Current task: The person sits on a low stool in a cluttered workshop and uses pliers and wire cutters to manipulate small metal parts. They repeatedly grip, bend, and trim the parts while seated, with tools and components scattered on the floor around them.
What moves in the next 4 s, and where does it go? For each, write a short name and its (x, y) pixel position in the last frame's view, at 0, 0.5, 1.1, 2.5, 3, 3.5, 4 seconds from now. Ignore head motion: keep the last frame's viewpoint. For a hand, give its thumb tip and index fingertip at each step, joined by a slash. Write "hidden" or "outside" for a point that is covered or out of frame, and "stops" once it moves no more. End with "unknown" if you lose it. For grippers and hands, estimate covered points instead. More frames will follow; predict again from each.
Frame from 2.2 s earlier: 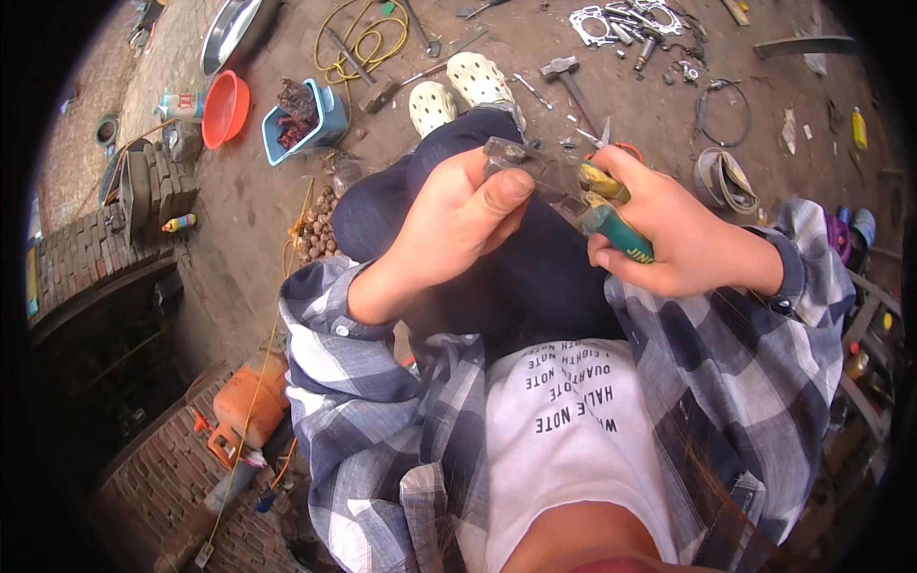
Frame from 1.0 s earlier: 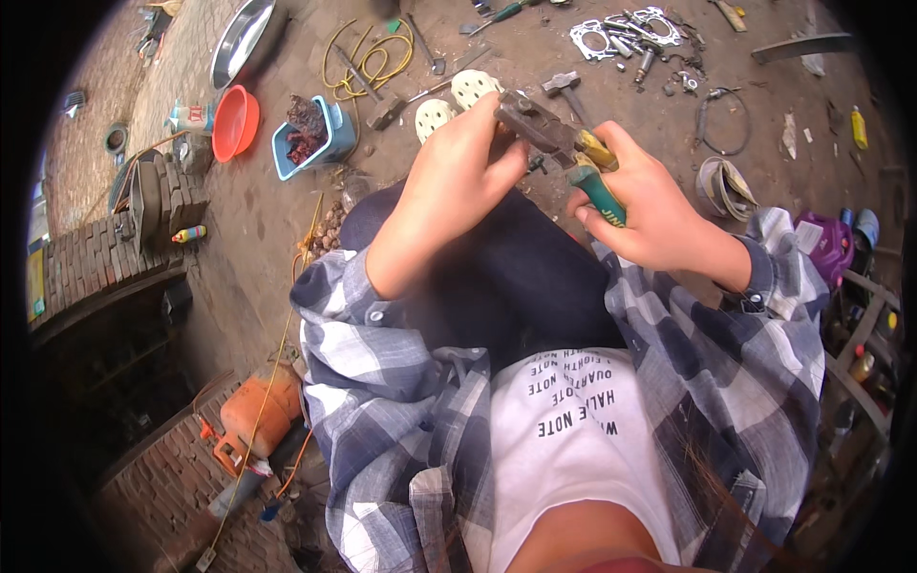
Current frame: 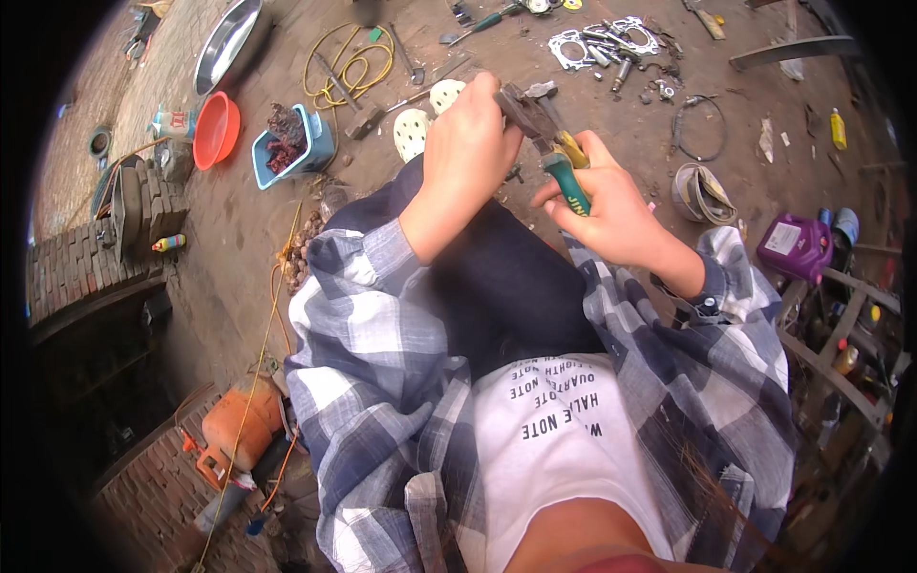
green and yellow handled pliers: (556, 150) (574, 200) (566, 175) (567, 171) (571, 185) (572, 225) (579, 246)
small rusty cylindrical metal part: (487, 167) (494, 183) (503, 135) (509, 137) (507, 148) (509, 195) (517, 229)
left hand: (510, 119)/(495, 100) (531, 217)/(537, 223) (525, 165)/(503, 130) (536, 159)/(512, 99) (529, 167)/(511, 146) (535, 224)/(519, 198) (536, 252)/(542, 236)
right hand: (562, 210)/(547, 202) (589, 243)/(566, 240) (578, 232)/(557, 224) (584, 228)/(560, 212) (584, 240)/(565, 227) (592, 269)/(581, 262) (595, 278)/(577, 270)

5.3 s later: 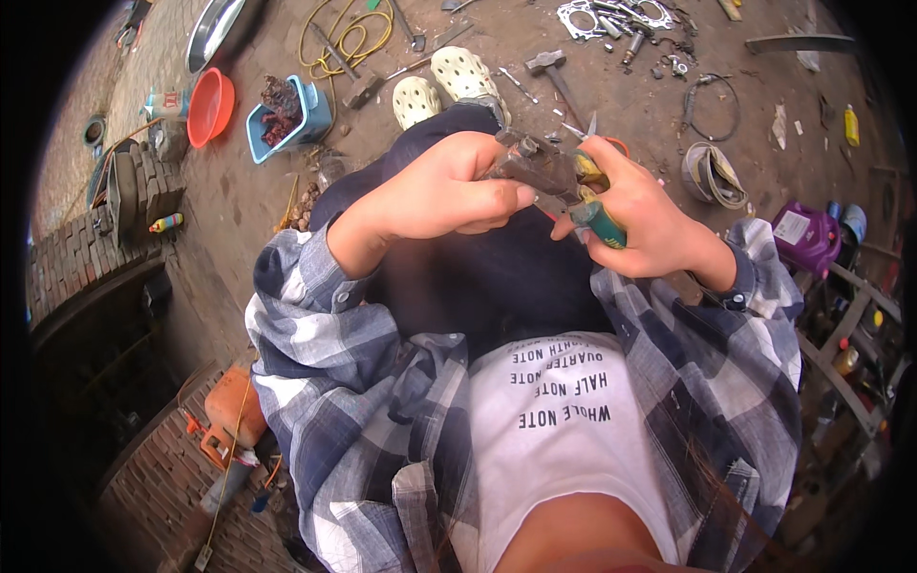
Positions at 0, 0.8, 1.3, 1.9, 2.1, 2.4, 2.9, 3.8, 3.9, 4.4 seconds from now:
green and yellow handled pliers: (580, 193) (585, 164) (588, 166) (579, 179) stops
small rusty cylindrical metal part: (507, 158) (512, 118) (485, 82) (486, 84) (465, 90) (425, 118) (382, 162) (412, 139) (408, 126) (339, 82)
left hand: (515, 209)/(519, 202) (530, 136)/(528, 146) (499, 97)/(505, 112) (498, 97)/(478, 78) (483, 93)/(460, 82) (438, 125)/(415, 120) (398, 153)/(377, 150) (421, 144)/(413, 122) (419, 126)/(409, 113) (361, 74)/(359, 68)
right hand: (594, 232)/(572, 225) (595, 224)/(566, 214) (585, 188)/(599, 188) (680, 69)/outside (751, 83)/outside unknown

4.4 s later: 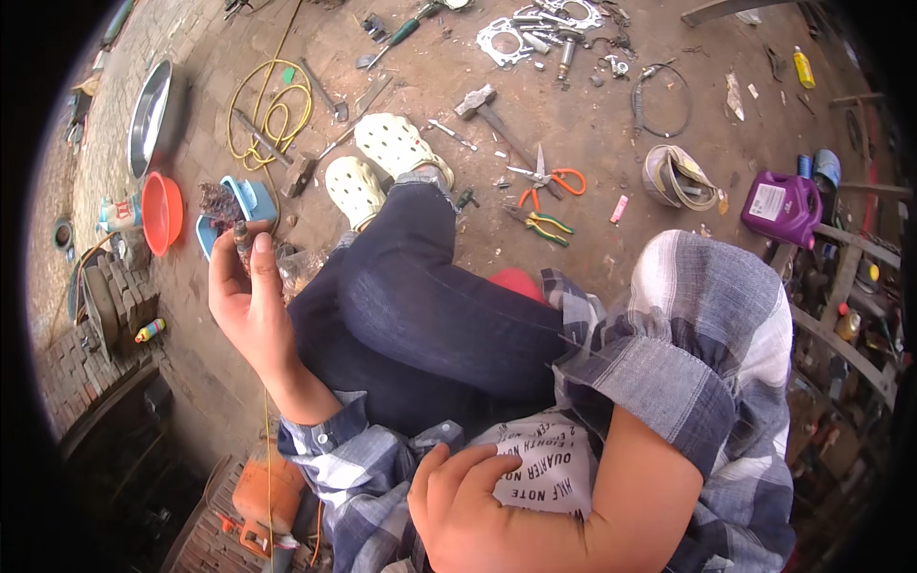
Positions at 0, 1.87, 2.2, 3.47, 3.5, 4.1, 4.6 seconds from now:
green and yellow handled pliers: (540, 223) (531, 212) (534, 178) (273, 266) (274, 262) (299, 230) (310, 221)
small rusty cylindrical metal part: (244, 246) (264, 256) (286, 228) (236, 270) (235, 268) (254, 266) (260, 266)
left hand: (263, 229)/(260, 217) (274, 252)/(269, 238) (298, 227)/(286, 203) (244, 259)/(224, 262) (245, 259)/(225, 261) (266, 260)/(240, 244) (279, 265)/(256, 235)
right hand: (482, 521)/(480, 515) (521, 218)/(528, 232) (526, 192)/(528, 196) (311, 284)/(319, 273) (312, 283)/(320, 272) (339, 252)/(326, 235) (353, 243)/(336, 231)

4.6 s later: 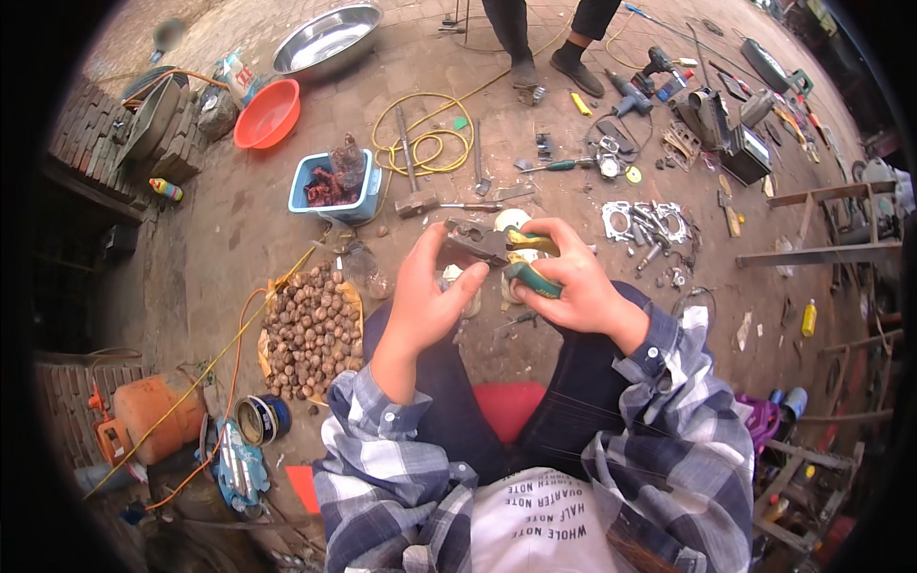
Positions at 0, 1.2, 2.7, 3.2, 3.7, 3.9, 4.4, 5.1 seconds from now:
green and yellow handled pliers: (512, 255) (526, 288) (491, 280) (505, 294) (500, 271) (495, 270) (495, 267) (488, 276)
small rusty cylindrical metal part: (447, 251) (468, 271) (440, 260) (449, 282) (432, 241) (423, 235) (425, 235) (421, 250)
left hand: (477, 264)/(458, 228) (489, 286)/(487, 282) (463, 271)/(437, 250) (477, 300)/(467, 279) (444, 246)/(450, 240) (435, 239)/(442, 233) (431, 242)/(428, 224) (427, 253)/(421, 236)
right hand: (526, 291)/(524, 276) (544, 321)/(523, 301) (505, 323)/(505, 314) (524, 331)/(521, 319) (510, 323)/(486, 315) (508, 316)/(491, 308) (506, 310)/(498, 304) (501, 320)/(490, 312)

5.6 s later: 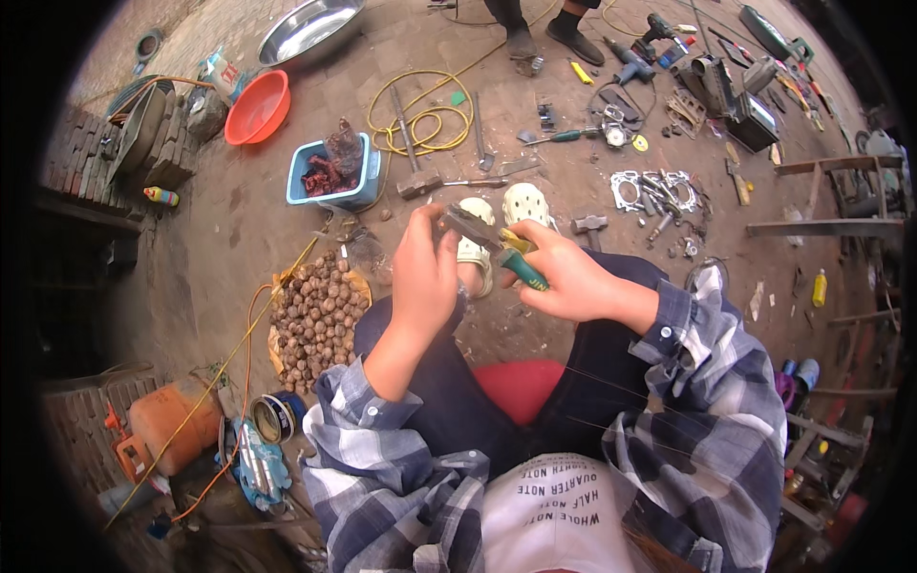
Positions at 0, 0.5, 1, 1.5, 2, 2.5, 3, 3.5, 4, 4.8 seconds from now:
green and yellow handled pliers: (504, 249) (498, 244) (509, 264) (505, 244) (509, 263) (520, 271) (507, 252) (503, 248) (512, 264) (517, 228)
small rusty cylindrical metal part: (440, 228) (435, 225) (448, 253) (447, 226) (447, 247) (462, 256) (446, 230) (450, 228) (460, 243) (432, 204)
left hand: (448, 235)/(437, 212) (448, 231)/(438, 215) (462, 263)/(466, 275) (459, 233)/(443, 204) (473, 252)/(453, 233) (484, 270)/(481, 256) (467, 238)/(462, 223) (476, 236)/(451, 209) (486, 258)/(488, 231) (438, 212)/(457, 189)
right hand: (526, 290)/(509, 280) (515, 286)/(507, 271) (534, 298)/(524, 281) (521, 286)/(518, 277) (529, 307)/(528, 301) (538, 315)/(533, 310) (524, 297)/(512, 296) (516, 292)/(518, 288) (531, 307)/(524, 299) (525, 283)/(505, 279)

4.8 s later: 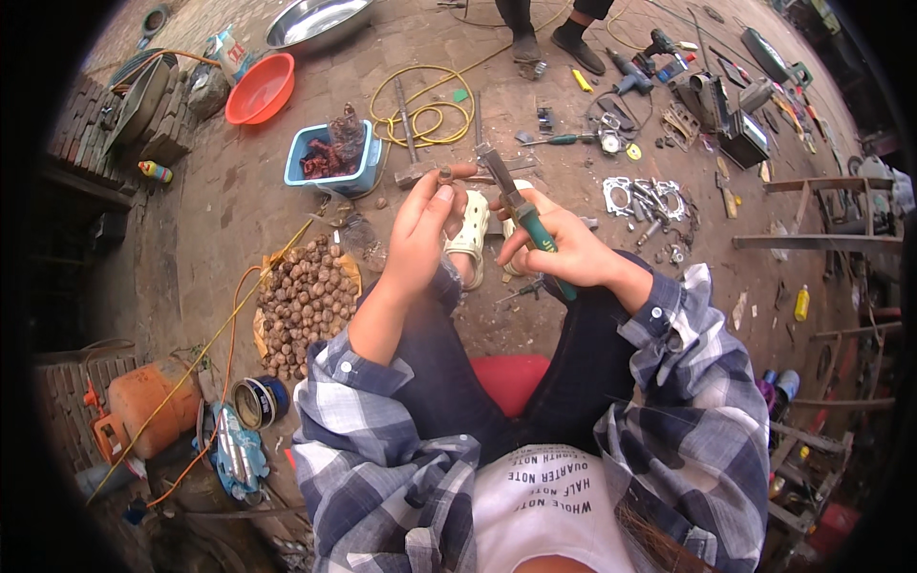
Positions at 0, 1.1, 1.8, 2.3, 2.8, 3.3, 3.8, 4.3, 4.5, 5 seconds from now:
green and yellow handled pliers: (523, 212) (502, 232) (496, 216) (505, 200) (501, 196) (503, 204) (523, 233) (506, 203) (501, 202) (513, 189)
small rusty cylindrical metal part: (446, 180) (443, 195) (450, 183) (455, 174) (451, 177) (450, 184) (473, 212) (459, 181) (453, 175) (443, 167)
left hand: (452, 188)/(470, 170) (454, 202)/(448, 183) (453, 189)/(449, 180) (473, 178)/(451, 154) (472, 182)/(445, 156) (470, 187)/(449, 166) (496, 232)/(486, 205) (480, 179)/(460, 157) (476, 178)/(452, 154) (452, 171)/(442, 161)
right hand: (528, 264)/(508, 260) (517, 273)/(502, 271) (508, 254)/(513, 243) (517, 237)/(514, 220) (517, 233)/(516, 209) (518, 239)/(514, 214) (538, 269)/(535, 254) (519, 243)/(502, 232) (516, 239)/(501, 230) (520, 229)/(506, 225)

